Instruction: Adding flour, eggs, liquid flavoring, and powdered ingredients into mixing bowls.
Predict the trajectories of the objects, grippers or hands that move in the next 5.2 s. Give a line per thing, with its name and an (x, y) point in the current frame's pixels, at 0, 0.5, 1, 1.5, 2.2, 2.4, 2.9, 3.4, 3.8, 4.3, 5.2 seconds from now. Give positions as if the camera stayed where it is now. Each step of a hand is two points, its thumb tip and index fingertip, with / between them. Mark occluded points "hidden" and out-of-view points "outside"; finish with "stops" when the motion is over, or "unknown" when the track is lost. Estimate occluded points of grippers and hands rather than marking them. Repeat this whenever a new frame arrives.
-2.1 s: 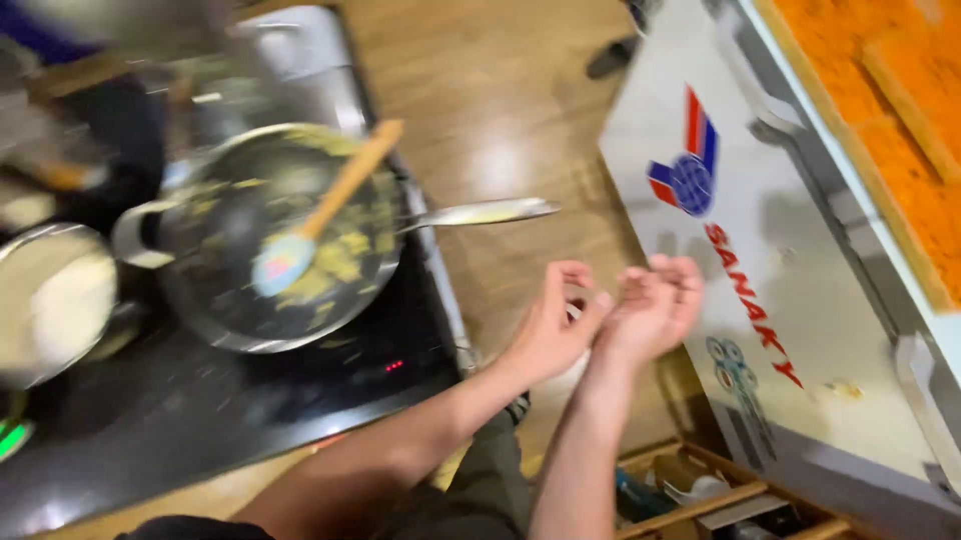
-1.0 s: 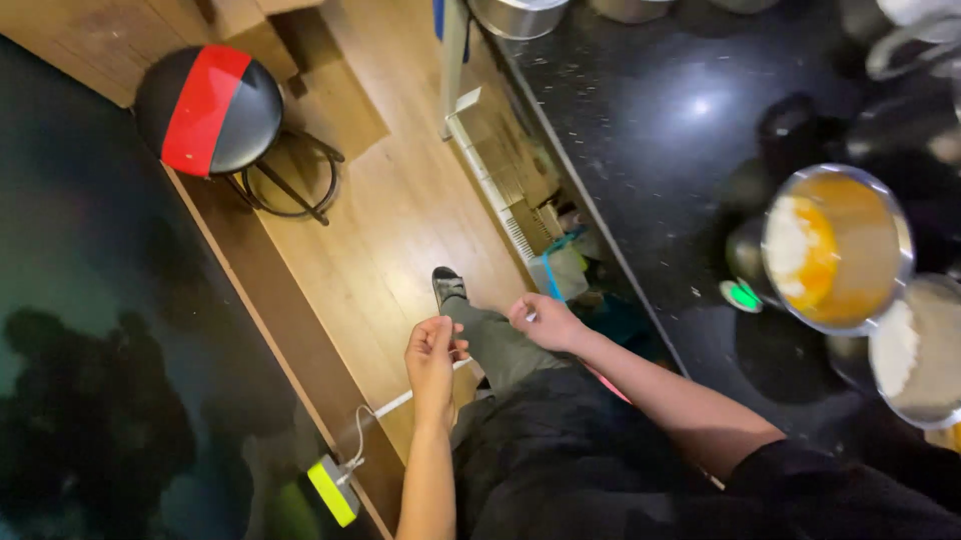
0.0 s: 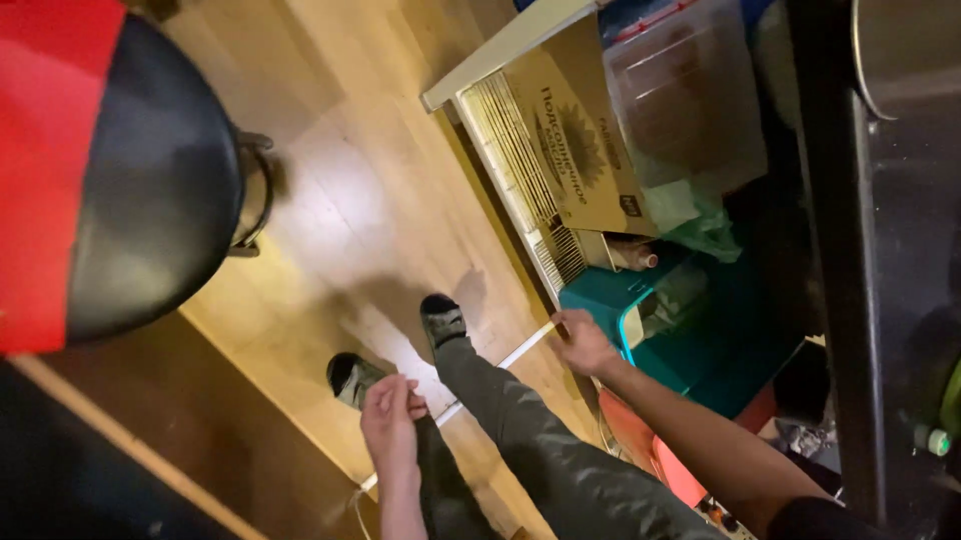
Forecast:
left hand: (403, 378)/(405, 377) (384, 369)/(383, 370) (386, 368)/(387, 369) (432, 316)/(448, 323) (779, 350)/(768, 322) (935, 380)/(918, 352) (936, 411)/(922, 406) outside outside/(945, 449) outside outside
right hand: (552, 331)/(558, 314) (651, 232)/(708, 216) (669, 238)/(704, 214) (504, 368)/(505, 343) outside outside (935, 514)/(926, 495) outside outside/(925, 514) outside (939, 514)/(925, 472)

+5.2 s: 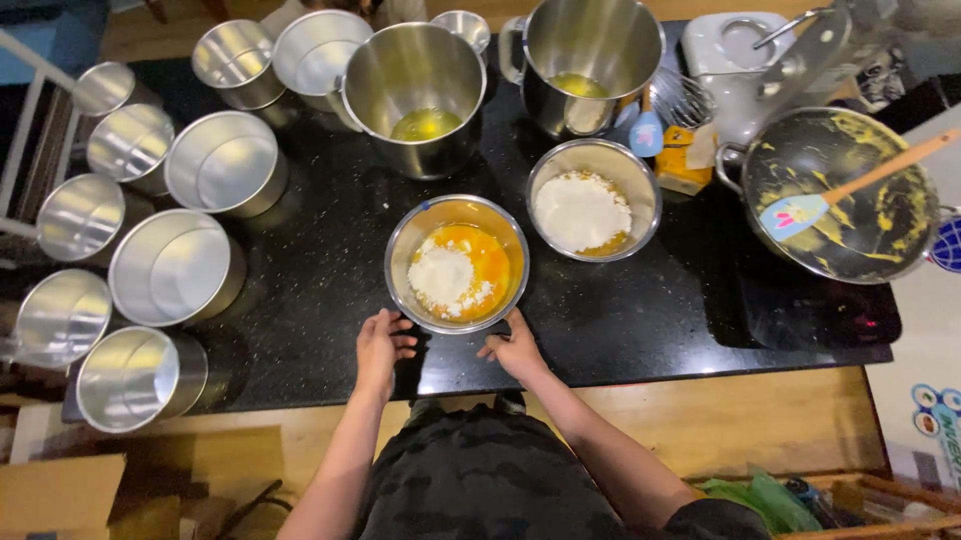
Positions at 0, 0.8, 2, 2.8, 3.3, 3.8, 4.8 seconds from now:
left hand: (383, 312)/(398, 317) (383, 330)/(386, 324) (401, 443)/(398, 441) (406, 289)/(400, 277) (411, 284)/(413, 270) (399, 328)/(394, 322) (571, 429)/(527, 419)
right hand: (492, 338)/(501, 305) (531, 315)/(530, 324) (539, 476)/(541, 483) (504, 404)/(501, 401) (500, 394)/(497, 392) (475, 381)/(473, 379) (508, 464)/(547, 425)

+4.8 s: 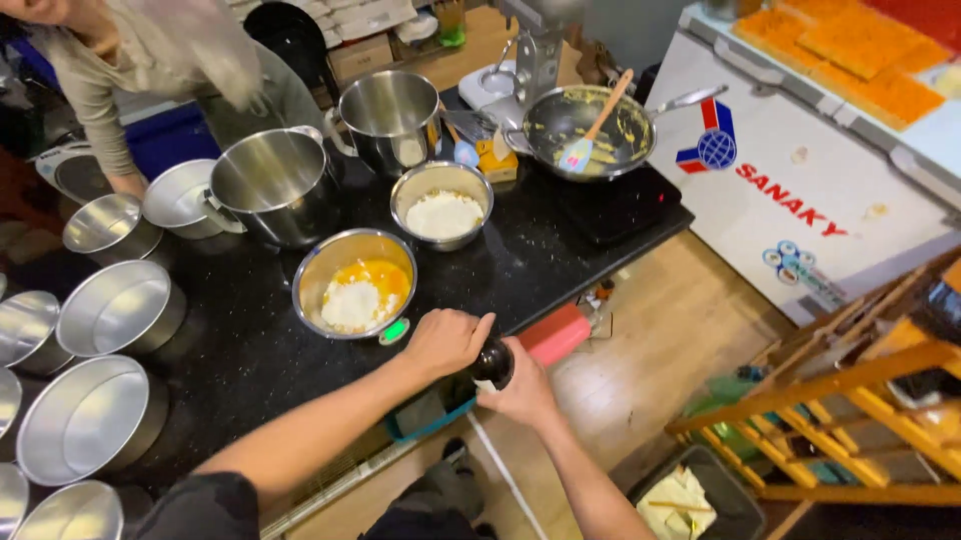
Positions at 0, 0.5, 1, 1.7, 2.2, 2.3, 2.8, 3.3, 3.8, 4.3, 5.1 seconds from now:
dark glass flavoring bottle: (493, 364) (496, 290) (509, 261) (447, 239) (417, 266) (416, 264) (418, 259) (416, 255) (415, 255) (416, 253) (458, 241)
small black bottle cap: hidden (478, 270) (449, 266) (405, 261) (383, 296) (383, 294) (386, 290) (384, 288) (383, 286) (387, 280) (379, 275)
left hand: (495, 319)/(466, 344) (476, 266)/(475, 234) (472, 224)/(470, 252) (412, 266)/(391, 256) (401, 287)/(379, 277) (401, 286)/(380, 277) (402, 284)/(383, 275) (398, 281)/(377, 274) (399, 280)/(378, 270) (397, 279)/(378, 271) (389, 280)/(374, 270)
right hand: (477, 402)/(492, 355) (484, 315)/(493, 276) (509, 284)/(507, 252) (463, 262)/(447, 226) (455, 269)/(415, 243) (455, 266)/(414, 241) (458, 258)/(418, 236) (454, 256)/(415, 232) (454, 253)/(415, 231) (454, 254)/(416, 230) (468, 268)/(464, 231)

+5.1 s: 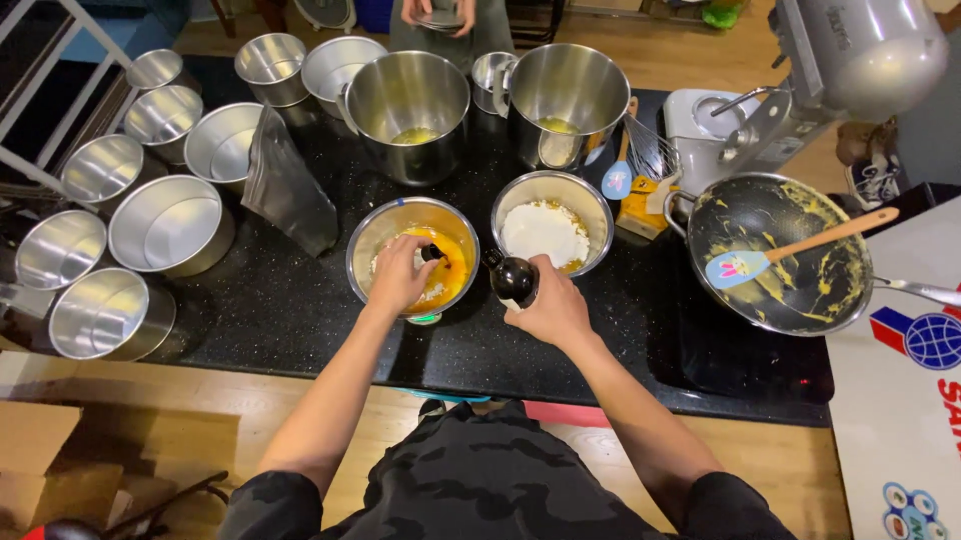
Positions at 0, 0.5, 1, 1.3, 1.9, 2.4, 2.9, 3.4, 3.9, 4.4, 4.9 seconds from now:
dark glass flavoring bottle: (514, 279) (547, 302) (627, 334) (646, 346) (613, 318) (582, 257) (590, 241) (589, 265) (575, 330) (491, 472) (398, 486)
small black bottle cap: (431, 252) (441, 240) (553, 238) (581, 242) (573, 241) (563, 224) (577, 213) (568, 240) (593, 293) (513, 447) (394, 463)
left hand: (437, 263)/(430, 244) (446, 248)/(438, 234) (552, 251)/(557, 231) (576, 253)/(581, 235) (574, 247)/(569, 238) (562, 231)/(570, 212) (529, 223)/(540, 184) (577, 231)/(552, 235) (548, 311)/(543, 269) (449, 394)/(473, 413) (400, 482)/(384, 461)
right hand: (501, 314)/(529, 271) (535, 334)/(560, 291) (605, 356)/(639, 327) (620, 367)/(658, 343) (592, 340)/(624, 314) (573, 291)/(602, 252) (577, 274)/(612, 239) (580, 302)/(607, 259) (539, 338)/(588, 335) (458, 475)/(501, 470) (377, 495)/(410, 479)

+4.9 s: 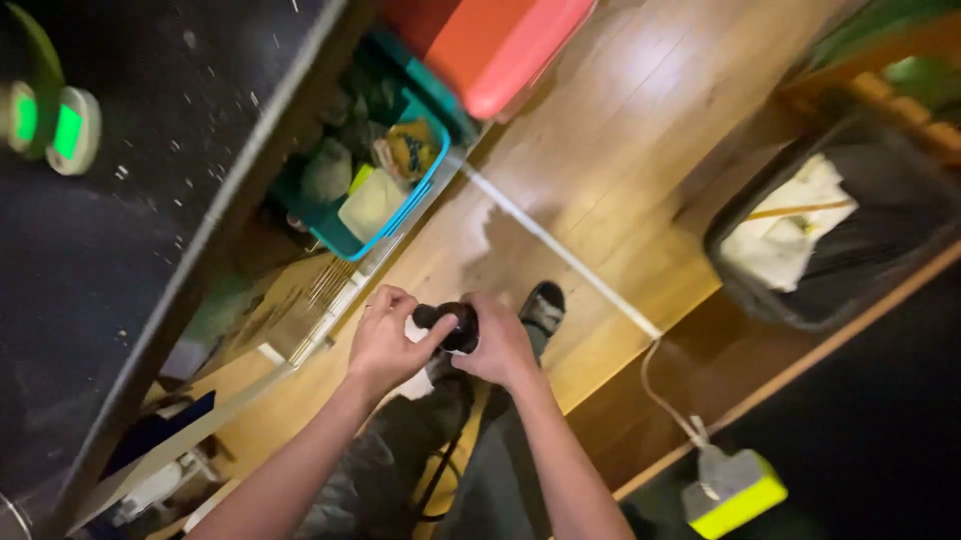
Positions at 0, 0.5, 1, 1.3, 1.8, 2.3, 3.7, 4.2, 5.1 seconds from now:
dark glass flavoring bottle: (455, 327) (283, 289) hidden hidden hidden hidden hidden hidden hidden
left hand: (448, 324)/(413, 325) (274, 279)/(259, 286) (211, 188)/(191, 172) (247, 177)/(240, 171) (304, 279)/(302, 267) unknown
right hand: (443, 359)/(461, 307) (362, 365)/(389, 316) (414, 382)/(425, 362) (456, 371)/(464, 358) (470, 346)/(472, 332) (524, 294)/(528, 281) unknown

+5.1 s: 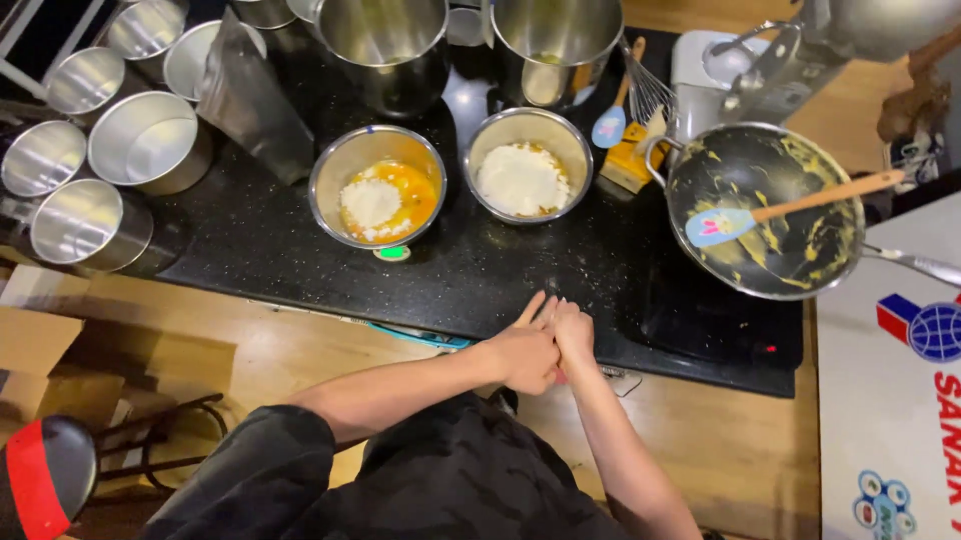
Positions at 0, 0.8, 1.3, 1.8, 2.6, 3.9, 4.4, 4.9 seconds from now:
silver foil zip pouch: (252, 102) (252, 102) (266, 111) (247, 162) (236, 196) (226, 212) (226, 213) (262, 199)
beige paper tissue: hidden (565, 242) (534, 229) stops
left hand: (555, 373)/(553, 354) (420, 302)/(436, 285) (227, 80)/(204, 101) (192, 156)/(197, 175) (163, 166)/(177, 199) (139, 168)/(149, 198) (122, 174)/(136, 204) (198, 152)/(196, 178)
right hand: (561, 309)/(561, 316) (571, 248)/(592, 268) (383, 287)/(400, 265) (376, 286)/(393, 261) (184, 176)/(209, 192) (178, 169)/(169, 157) (183, 177)/(184, 170) (237, 187)/(246, 181)

